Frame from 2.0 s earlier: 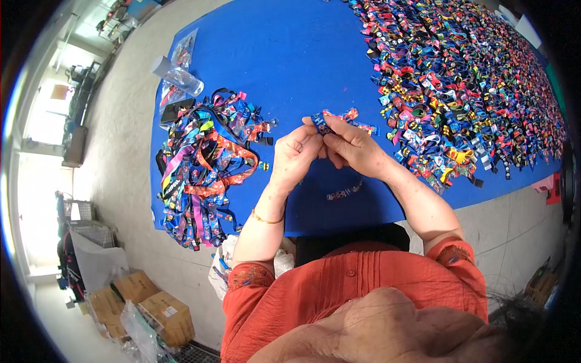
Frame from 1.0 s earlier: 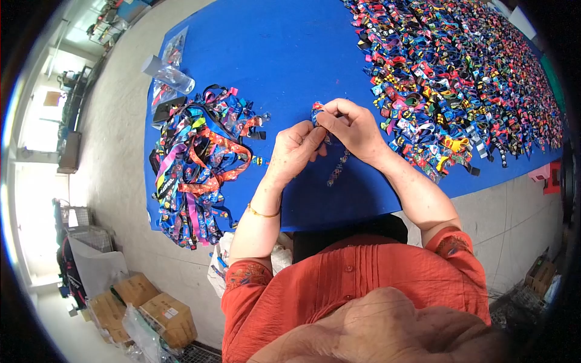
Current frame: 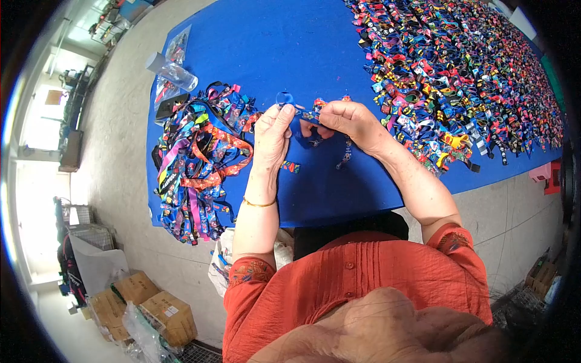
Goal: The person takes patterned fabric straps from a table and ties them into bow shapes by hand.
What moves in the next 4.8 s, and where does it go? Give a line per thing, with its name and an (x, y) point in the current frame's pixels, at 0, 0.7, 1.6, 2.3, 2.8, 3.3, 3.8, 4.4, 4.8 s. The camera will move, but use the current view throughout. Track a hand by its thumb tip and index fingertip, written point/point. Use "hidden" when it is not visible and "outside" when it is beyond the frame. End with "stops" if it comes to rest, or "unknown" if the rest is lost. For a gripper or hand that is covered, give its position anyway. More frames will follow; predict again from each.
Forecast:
blue patterned fabric strap: (306, 115) (307, 126) (312, 123) (317, 120) (314, 115) (317, 120) (320, 115) stops
left hand: (286, 106)/(296, 114) (278, 105)/(288, 112) (298, 121)/(314, 120) (307, 115)/(319, 112) (295, 111)/(307, 107) (293, 115)/(301, 111) (290, 108)/(305, 106) (304, 112)/(303, 113) (313, 118)/(315, 113)
right hand: (320, 116)/(319, 127) (318, 137)/(312, 118) (325, 112)/(325, 113) (330, 101)/(326, 109) (330, 101)/(324, 103) (326, 106)/(322, 103) (329, 104)/(323, 99) (325, 109)/(326, 102) (325, 109)/(323, 106)

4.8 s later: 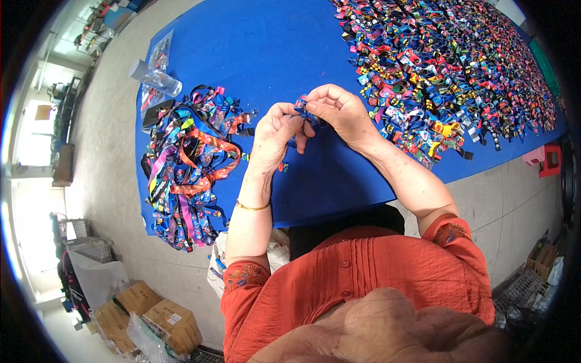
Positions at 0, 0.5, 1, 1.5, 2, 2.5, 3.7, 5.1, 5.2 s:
left hand: (298, 116)/(300, 111) (296, 113)/(298, 99) (293, 109)/(296, 100) (305, 116)/(303, 109) (283, 108)/(296, 106) (280, 108)/(289, 107) (285, 106)/(291, 116) (301, 119)/(299, 110) (304, 122)/(299, 111)

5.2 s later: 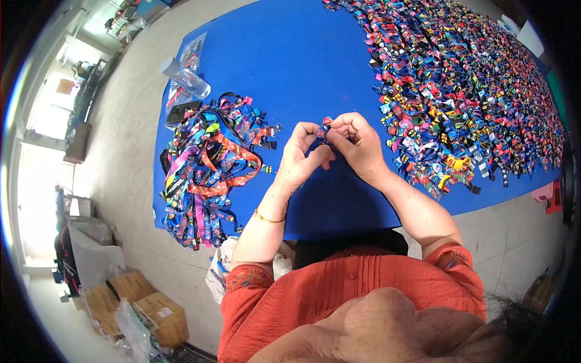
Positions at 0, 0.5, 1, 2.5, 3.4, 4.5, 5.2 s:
blue patterned fabric strap: (323, 134) (322, 142) (321, 140) (321, 156) (326, 145) (322, 148) (322, 137)
left hand: (326, 143)/(323, 132) (329, 145)/(325, 140) (316, 134)/(315, 139) (313, 136)/(311, 137) (320, 143)/(317, 142) (320, 137)/(314, 140) (317, 132)/(317, 139)
right hand: (330, 134)/(333, 126) (330, 131)/(325, 144) (328, 135)/(329, 134) (335, 147)/(331, 148) (329, 138)/(331, 144) (328, 134)/(330, 146) (325, 142)/(328, 138)

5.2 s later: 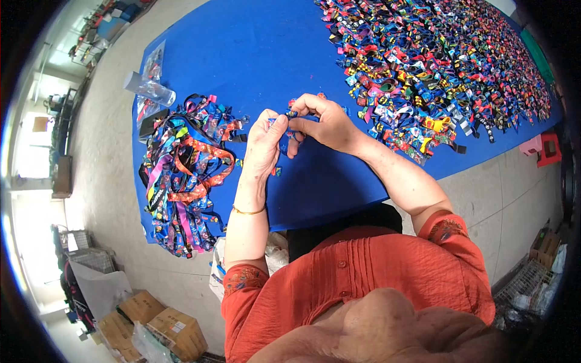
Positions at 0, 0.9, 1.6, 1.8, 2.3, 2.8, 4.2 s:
blue patterned fabric strap: (287, 120) (291, 134) (295, 133) (295, 130) (296, 122) (293, 119) (297, 128)
left hand: (281, 115)/(283, 123) (277, 121)/(278, 127) (298, 135)/(286, 136) (299, 134)/(285, 134) (294, 131)/(281, 133) (292, 126)/(281, 133) (297, 133)/(292, 134)
right hand: (291, 124)/(294, 119) (299, 124)/(295, 125) (303, 124)/(310, 133) (299, 121)/(304, 128) (301, 122)/(302, 118) (299, 119)/(306, 120) (302, 112)/(304, 122)

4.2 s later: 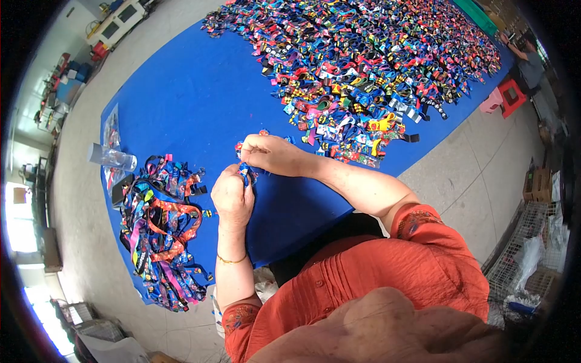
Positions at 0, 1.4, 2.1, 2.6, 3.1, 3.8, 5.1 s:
blue patterned fabric strap: (245, 171) (245, 163) (239, 161) (241, 163) (241, 164) (243, 173) (243, 162)
left hand: (246, 175)/(241, 178) (247, 170)/(240, 176) (224, 170)/(234, 161) (236, 172)/(233, 159) (232, 166)/(235, 157) (243, 171)/(246, 165) (232, 166)/(229, 163)
right hand: (245, 155)/(250, 163) (246, 137)/(250, 143) (245, 140)/(248, 141) (242, 148)/(244, 148) (241, 150)/(241, 151) (243, 157)/(243, 157) (244, 146)/(245, 147)

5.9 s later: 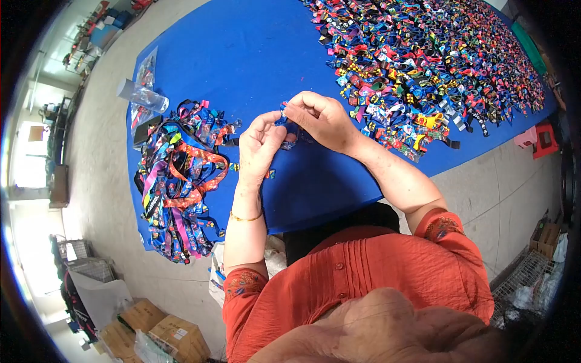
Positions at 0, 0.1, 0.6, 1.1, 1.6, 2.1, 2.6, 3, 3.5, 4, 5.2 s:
left hand: (280, 126)/(283, 116) (273, 124)/(286, 119) (276, 131)/(291, 123) (282, 127)/(280, 108) (279, 125)/(274, 113) (287, 127)/(287, 119) (292, 136)/(297, 138) (288, 126)/(290, 130) (291, 128)/(288, 135) (294, 131)/(294, 132) (280, 121)/(281, 127)
right hand: (290, 111)/(289, 114) (290, 109)/(288, 112) (287, 120)/(286, 113) (292, 133)/(286, 118) (290, 118)/(290, 112) (289, 112)/(291, 118) (290, 109)/(290, 114) (291, 108)/(290, 113) (290, 112)/(294, 118) (289, 120)/(294, 122) (288, 117)/(289, 115)

